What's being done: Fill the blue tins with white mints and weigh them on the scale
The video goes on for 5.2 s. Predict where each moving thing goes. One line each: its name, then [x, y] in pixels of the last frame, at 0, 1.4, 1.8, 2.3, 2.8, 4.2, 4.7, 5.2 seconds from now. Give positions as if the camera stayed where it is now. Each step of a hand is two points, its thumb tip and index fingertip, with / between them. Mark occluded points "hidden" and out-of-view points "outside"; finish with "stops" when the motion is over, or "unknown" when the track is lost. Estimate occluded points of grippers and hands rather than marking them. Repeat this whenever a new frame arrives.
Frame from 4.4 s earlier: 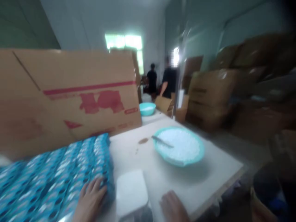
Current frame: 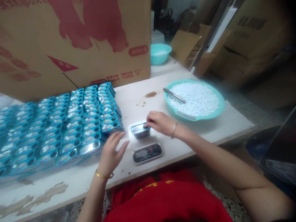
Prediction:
blue mint tin: [111, 125] [111, 125] [114, 124] [145, 129] [140, 129] stops
left hand: [128, 142]/[127, 133] [125, 89]/[125, 84] [117, 128]/[115, 130] [148, 131]/[143, 133] [120, 140]/[117, 138] [136, 132]/[133, 132] [156, 137]/[155, 137] [131, 131]/[132, 130]
right hand: [145, 124]/[151, 125] [159, 120]/[154, 116] [159, 119]/[154, 114] [159, 118]/[155, 113] [159, 118]/[156, 114] [158, 118]/[155, 114] [162, 125]/[157, 128] [167, 135]/[166, 137]

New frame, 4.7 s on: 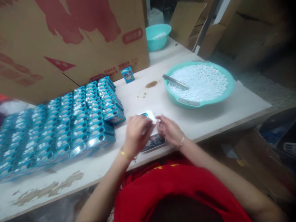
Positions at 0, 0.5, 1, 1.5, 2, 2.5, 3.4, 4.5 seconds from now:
blue mint tin: [144, 117] [144, 117] [144, 117] [144, 117] [144, 117] [144, 117] [142, 124] [138, 121]
left hand: [153, 126]/[152, 126] [128, 122]/[129, 121] [126, 139]/[127, 139] [129, 142]/[129, 143] [125, 140]/[125, 140] [136, 131]/[126, 117] [142, 129]/[140, 120] [137, 129]/[131, 114]
right hand: [161, 114]/[157, 118] [167, 124]/[166, 126] [151, 132]/[151, 131] [150, 132]/[150, 133] [176, 128]/[175, 126] [167, 123]/[165, 125] [158, 123]/[156, 123] [171, 125]/[170, 126]

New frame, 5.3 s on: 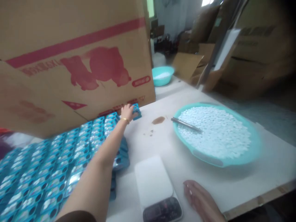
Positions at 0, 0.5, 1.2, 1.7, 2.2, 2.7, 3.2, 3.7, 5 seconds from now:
blue mint tin: [119, 160] [116, 159] [152, 184] [151, 181] [150, 181] [148, 182] [150, 181] [150, 181] [137, 117]
left hand: [137, 113]/[136, 108] [122, 171]/[120, 170] [150, 191]/[145, 174] [137, 195]/[136, 182] [152, 195]/[145, 172] [150, 193]/[145, 175] [144, 194]/[139, 175] [136, 198]/[131, 178] [133, 123]/[132, 117]
right hand: [189, 182]/[187, 185] [190, 192]/[188, 190] [195, 189]/[192, 189] [196, 189]/[193, 190] [182, 196]/[179, 193] [150, 177]/[154, 188] [156, 178]/[157, 185] [184, 181]/[180, 177] [180, 166]/[177, 165]

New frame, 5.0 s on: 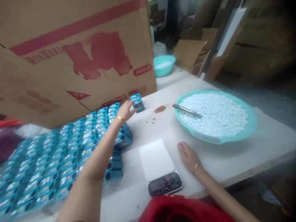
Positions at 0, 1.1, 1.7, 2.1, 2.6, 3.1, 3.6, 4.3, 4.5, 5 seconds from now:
blue mint tin: [122, 139] [156, 159] stops
left hand: [135, 111]/[134, 106] [152, 163]/[147, 154] [139, 175]/[137, 173] [140, 173]/[138, 171] [138, 172]/[137, 170] [144, 170]/[145, 159] [158, 167]/[157, 156] [143, 172]/[143, 165] [143, 171]/[143, 164] [143, 168]/[143, 161]
right hand: [179, 147]/[177, 147] [196, 161]/[193, 159] [178, 161]/[176, 158] [161, 156]/[157, 156] [163, 150]/[157, 149] [208, 130]/[211, 125] [215, 122]/[213, 122] [159, 156]/[161, 156] [158, 158]/[163, 158] [190, 156]/[195, 161]

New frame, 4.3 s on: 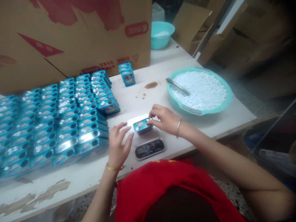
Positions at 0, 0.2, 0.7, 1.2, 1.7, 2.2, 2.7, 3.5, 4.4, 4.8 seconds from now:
blue mint tin: [143, 126] [143, 126] [143, 126] [143, 125] [129, 81] stops
blue mint tin: hidden hidden hidden hidden hidden hidden [107, 90] [142, 120] [143, 125] [143, 125]
left hand: [131, 135]/[132, 129] [131, 134]/[132, 129] [131, 131]/[132, 125] [148, 133]/[143, 119] [132, 82]/[129, 78] [128, 83]/[127, 77] [117, 93]/[115, 91] [144, 122]/[140, 123] [134, 79]/[131, 77] [124, 99]/[125, 97]
right hand: [148, 121]/[151, 121] [148, 122]/[152, 122] [175, 124]/[177, 129] [170, 123]/[172, 129] [167, 122]/[169, 128] stops

